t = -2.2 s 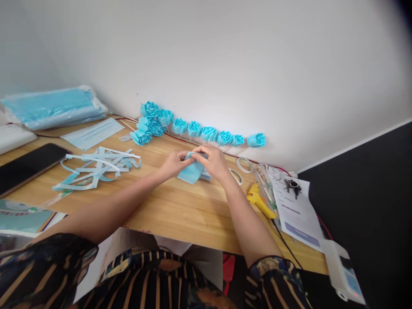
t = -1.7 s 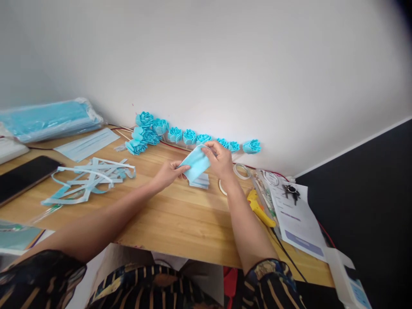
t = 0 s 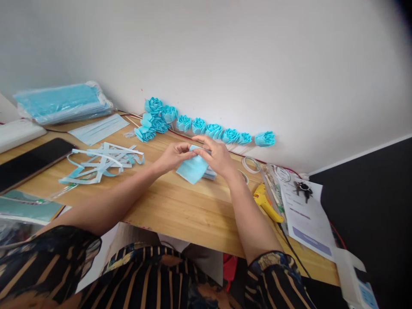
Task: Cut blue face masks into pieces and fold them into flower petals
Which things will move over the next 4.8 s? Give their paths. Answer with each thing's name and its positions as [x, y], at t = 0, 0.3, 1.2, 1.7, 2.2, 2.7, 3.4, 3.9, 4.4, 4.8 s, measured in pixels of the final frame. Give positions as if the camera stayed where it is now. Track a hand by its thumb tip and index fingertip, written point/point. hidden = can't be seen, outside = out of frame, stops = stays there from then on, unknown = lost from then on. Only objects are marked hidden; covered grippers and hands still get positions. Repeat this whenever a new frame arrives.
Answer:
folded blue face mask piece: [192, 167] [194, 151] [181, 154] [190, 171] [190, 172] [191, 174] [192, 173] [206, 160] [202, 170] [194, 165]
left hand: [198, 154]/[195, 155] [193, 144]/[189, 146] [179, 137]/[175, 145] [197, 155]/[192, 160] [201, 159]/[198, 157] [202, 161]/[198, 166] [200, 158]/[197, 163] [203, 164]/[197, 168] [201, 159]/[203, 159] [199, 154]/[199, 155]
right hand: [194, 150]/[191, 138] [190, 153]/[194, 136] [179, 168]/[179, 160] [200, 156]/[199, 159] [204, 156]/[203, 159] [202, 156]/[199, 158] [196, 150]/[197, 156] [215, 139]/[216, 146] [203, 149]/[205, 154] [196, 151]/[196, 138]

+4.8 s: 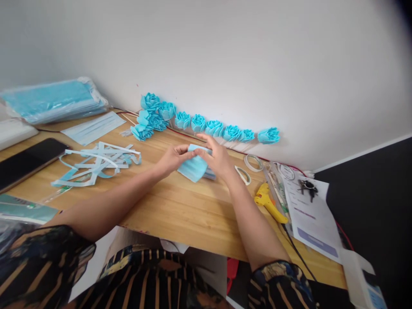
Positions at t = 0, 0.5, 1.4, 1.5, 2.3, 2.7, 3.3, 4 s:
folded blue face mask piece: [194, 165] [188, 144] [184, 157] [185, 162] [205, 155] [204, 159] [195, 156] [175, 154]
left hand: [198, 153]/[199, 154] [181, 134]/[184, 138] [181, 140]/[179, 148] [187, 145]/[183, 152] [199, 162]/[194, 166] [200, 170]/[197, 170] [191, 145]/[188, 148] [177, 136]/[174, 144]
right hand: [195, 150]/[195, 136] [187, 158]/[189, 146] [193, 145]/[191, 139] [194, 146]/[192, 140] [217, 137]/[215, 140] [212, 141]/[210, 144] [190, 152]/[194, 141] [171, 173]/[179, 179]

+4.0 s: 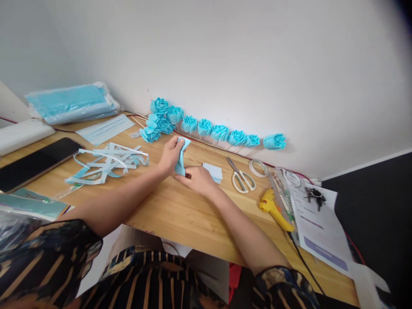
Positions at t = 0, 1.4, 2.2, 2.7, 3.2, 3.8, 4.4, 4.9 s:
folded blue face mask piece: [182, 156] [190, 156] [182, 151] [190, 158] [193, 162] [195, 173] [188, 154] [185, 150]
left hand: [184, 139]/[181, 147] [195, 144]/[192, 148] [184, 136]/[183, 142] [191, 142]/[189, 147] [196, 148]/[193, 153] [204, 160]/[200, 163] [193, 143]/[189, 149] [186, 138]/[184, 145]
right hand: [177, 175]/[184, 181] [194, 154]/[194, 161] [187, 161]/[190, 174] [197, 151]/[199, 164] [205, 148]/[203, 159] [200, 154]/[201, 156] [199, 149]/[196, 157] [184, 167]/[192, 174]

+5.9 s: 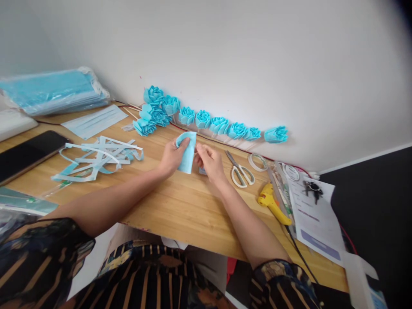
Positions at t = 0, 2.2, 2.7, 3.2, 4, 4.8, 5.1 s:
folded blue face mask piece: [187, 152] hidden [168, 132] [172, 137] [181, 144] stops
white-handled scissors: [238, 169] [223, 170] [193, 183] [193, 181] stops
right hand: [197, 145]/[195, 157] [231, 171]/[212, 164] [202, 188]/[184, 185] [199, 183]/[184, 182] [197, 180]/[185, 179] stops

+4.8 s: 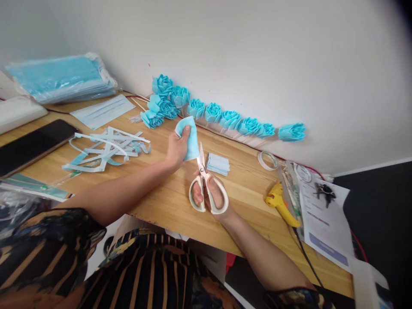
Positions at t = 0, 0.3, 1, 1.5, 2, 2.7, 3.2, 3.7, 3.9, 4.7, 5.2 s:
folded blue face mask piece: [189, 138] [189, 138] [189, 138] [188, 138] [189, 139] [192, 142] stops
left hand: [190, 124]/[191, 132] [189, 124]/[190, 131] [189, 124]/[190, 129] [191, 125]/[190, 132] [192, 126]/[191, 135] [193, 128]/[191, 138] [198, 133]/[194, 145] [198, 133]/[193, 144] [198, 133]/[194, 143] stops
right hand: [210, 177]/[195, 175] [207, 176]/[193, 176] [213, 174]/[195, 175] [213, 175]/[193, 177] [212, 175]/[193, 177] [216, 171]/[197, 172] stops

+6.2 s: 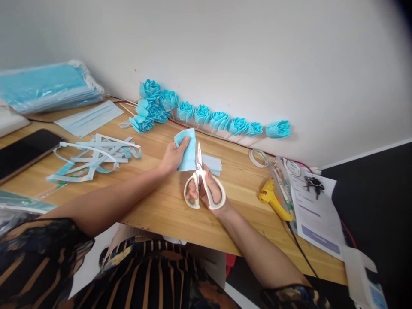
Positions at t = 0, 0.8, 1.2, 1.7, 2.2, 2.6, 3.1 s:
white-handled scissors: [200, 173] [202, 172] [202, 171] [204, 171] [204, 171] [206, 169] [208, 169]
left hand: [192, 136]/[190, 147] [194, 138]/[190, 149] [193, 137]/[189, 150] [198, 143]/[195, 150] [197, 142]/[196, 146] [199, 145]/[197, 149] [200, 145]/[197, 149]
right hand: [208, 169]/[191, 163] [209, 168]/[192, 162] [209, 168]/[193, 162] [212, 167]/[195, 163] [213, 166]/[195, 161] [215, 166]/[196, 160] [215, 165]/[199, 157]

